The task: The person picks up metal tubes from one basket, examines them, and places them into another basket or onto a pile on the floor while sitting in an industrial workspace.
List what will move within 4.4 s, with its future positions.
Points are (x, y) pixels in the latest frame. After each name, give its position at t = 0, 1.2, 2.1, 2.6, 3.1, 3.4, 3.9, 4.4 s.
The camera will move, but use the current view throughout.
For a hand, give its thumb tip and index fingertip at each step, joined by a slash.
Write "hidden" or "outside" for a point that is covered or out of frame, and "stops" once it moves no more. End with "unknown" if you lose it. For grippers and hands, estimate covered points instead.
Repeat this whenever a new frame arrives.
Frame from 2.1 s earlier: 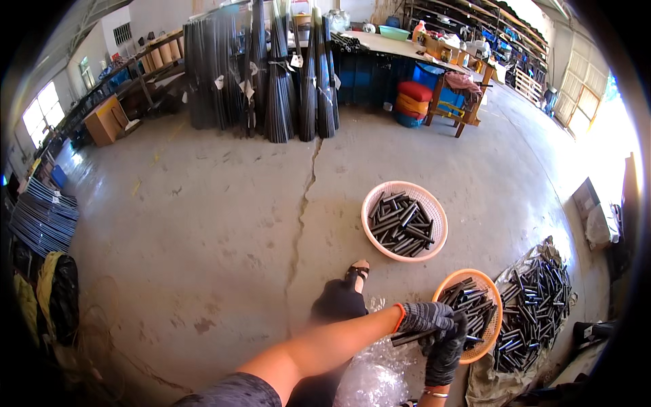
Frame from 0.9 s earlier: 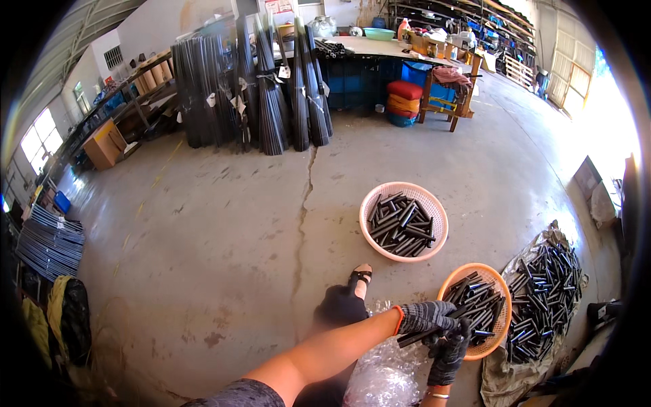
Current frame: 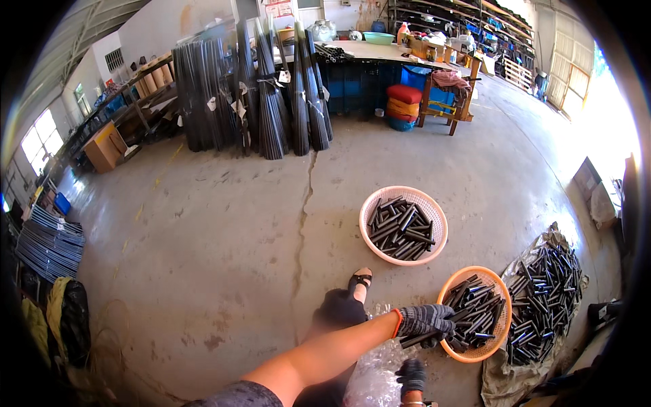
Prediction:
bunch of black metal tubes: (434, 329) (441, 325) (448, 321) (446, 321) (443, 317) (454, 320) (454, 331) (455, 333)
left hand: (454, 328)/(453, 329) (461, 321)/(459, 325) (461, 320)/(456, 328) (457, 320)/(453, 324) (450, 321)/(449, 321) (458, 327)/(452, 330) (460, 337)/(461, 334) (445, 344)/(455, 329)
right hand: (412, 352)/(407, 357) (408, 361)/(404, 363) (453, 323)/(447, 322) (463, 324)/(455, 315) (423, 341)/(413, 343) (435, 337)/(435, 331) (480, 328)/(470, 315) (466, 327)/(467, 324)

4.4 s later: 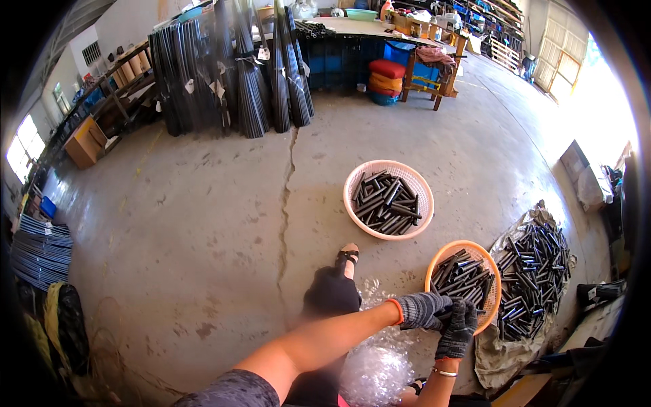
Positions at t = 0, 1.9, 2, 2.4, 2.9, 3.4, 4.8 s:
bunch of black metal tubes: (451, 311) (435, 298) (438, 300) (438, 293) (448, 296) (447, 289) (444, 289)
left hand: (441, 322)/(451, 308) (448, 301)/(448, 300) (450, 301)/(449, 301) (451, 300)/(451, 298) (453, 297)/(452, 299) (454, 286)/(455, 288) (448, 292)/(446, 299)
right hand: (462, 305)/(463, 302) (433, 314)/(425, 315) (441, 310)/(432, 308) (420, 327)/(415, 327) (404, 336)/(399, 338) (399, 343)/(393, 343) (432, 308)/(426, 304)

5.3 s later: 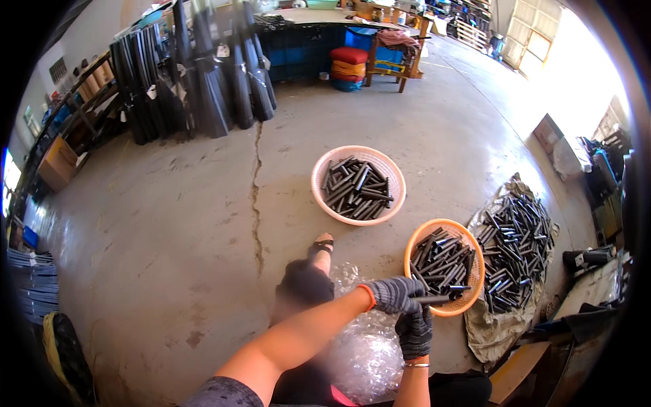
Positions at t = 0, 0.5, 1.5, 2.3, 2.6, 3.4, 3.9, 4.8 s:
bunch of black metal tubes: (427, 300) (441, 307) (420, 293) (424, 289) (434, 290) (411, 270) (406, 267) (417, 272)
left hand: (420, 314)/(421, 303) (430, 296)/(437, 274) (424, 304)/(424, 299) (425, 297)/(424, 294) (428, 297)/(429, 289) (417, 280)/(422, 274) (417, 272)/(417, 266) (425, 279)/(426, 272)
right hand: (415, 311)/(413, 301) (455, 304)/(450, 304) (390, 335)/(394, 337) (412, 304)/(405, 299) (436, 293)/(436, 282) (415, 300)/(408, 303) (409, 307)/(409, 299) (389, 322)/(387, 325)

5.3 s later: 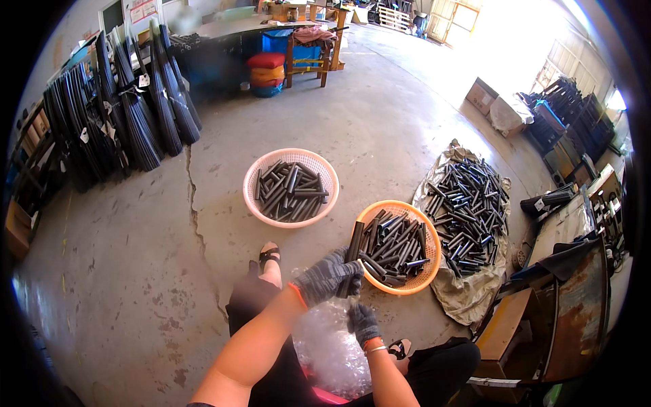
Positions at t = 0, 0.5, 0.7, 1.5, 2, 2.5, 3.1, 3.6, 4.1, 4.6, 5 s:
bunch of black metal tubes: (352, 259) (359, 260) (345, 256) (350, 256) (349, 255) (345, 261) (339, 249) (335, 241) (305, 229) (320, 233) (315, 230)
left hand: (361, 266)/(363, 258) (360, 267)/(363, 260) (356, 266)/(359, 257) (359, 267)/(362, 262) (360, 265)/(364, 263) (350, 268)/(355, 265) (349, 259)/(351, 250) (346, 252)/(346, 249) (327, 236)/(327, 229) (337, 238)/(333, 232) (328, 235)/(328, 227)
right hand: (352, 304)/(349, 307) (349, 304)/(347, 307) (363, 305)/(360, 303) (361, 296)/(353, 303) (344, 296)/(344, 281) (350, 307)/(349, 304) (344, 290)/(342, 275) (344, 284)/(353, 258) (333, 327)/(345, 313) (334, 294)/(330, 294) (333, 328)/(341, 315)

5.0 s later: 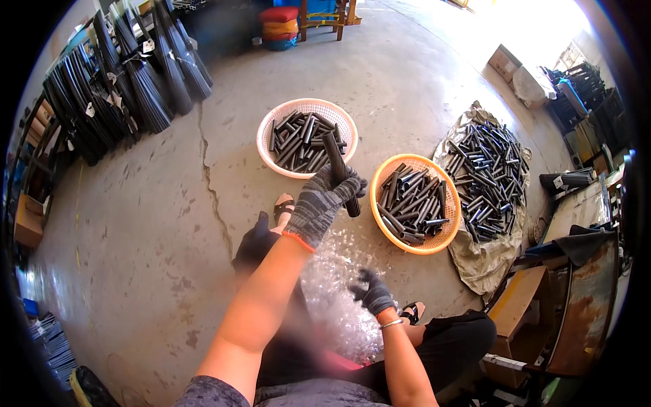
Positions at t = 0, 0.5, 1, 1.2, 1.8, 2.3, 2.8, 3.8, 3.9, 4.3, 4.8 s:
bunch of black metal tubes: (341, 175) (374, 220) (349, 157) (341, 137) hidden hidden hidden hidden hidden hidden hidden
left hand: (355, 183)/(355, 173) (377, 230)/(376, 214) (368, 213)/(364, 194) (367, 213)/(364, 195) (373, 228)/(375, 206) (367, 245)/(369, 221) (365, 249)/(363, 225) (364, 259)/(364, 237) (366, 259)/(366, 237) (360, 263)/(362, 238) (356, 261)/(359, 239)
right hand: (352, 286)/(361, 273) (354, 246)/(351, 244) (336, 240)/(338, 236) (333, 227)/(334, 216) (379, 262)/(388, 253) (423, 253)/(439, 249) (419, 224)/(420, 227) (417, 235)/(422, 235) (415, 232)/(421, 232) (401, 222)/(407, 223) (401, 227)/(400, 234)

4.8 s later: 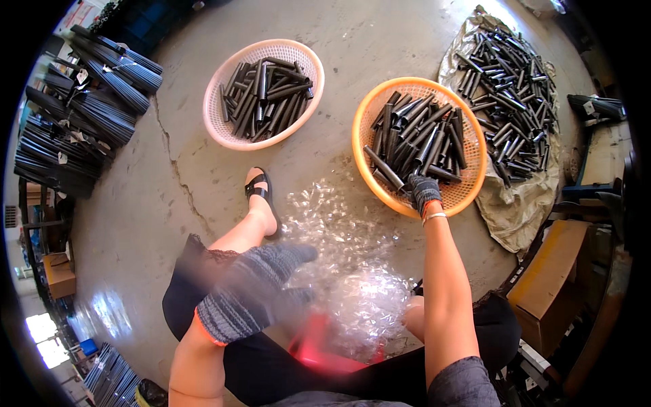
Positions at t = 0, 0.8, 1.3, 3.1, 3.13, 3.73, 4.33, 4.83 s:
small handful of black metal tubes: (413, 190) (360, 366) (283, 378) (257, 370) (257, 370) (255, 358) (272, 356) (269, 358)
left hand: (307, 295)/(308, 259) (342, 353)/(353, 346) (300, 399)/(302, 385) (270, 372)/(281, 357) (276, 374)/(288, 358) (264, 364)/(271, 348) (280, 365)/(285, 346) (275, 363)/(281, 343)
right hand: (410, 176)/(411, 184) (364, 371)/(363, 364) (396, 291)/(395, 278) (310, 328)/(305, 308) (298, 339)/(289, 319) (355, 285)/(349, 285) (316, 327)/(317, 297) (280, 362)/(269, 330)

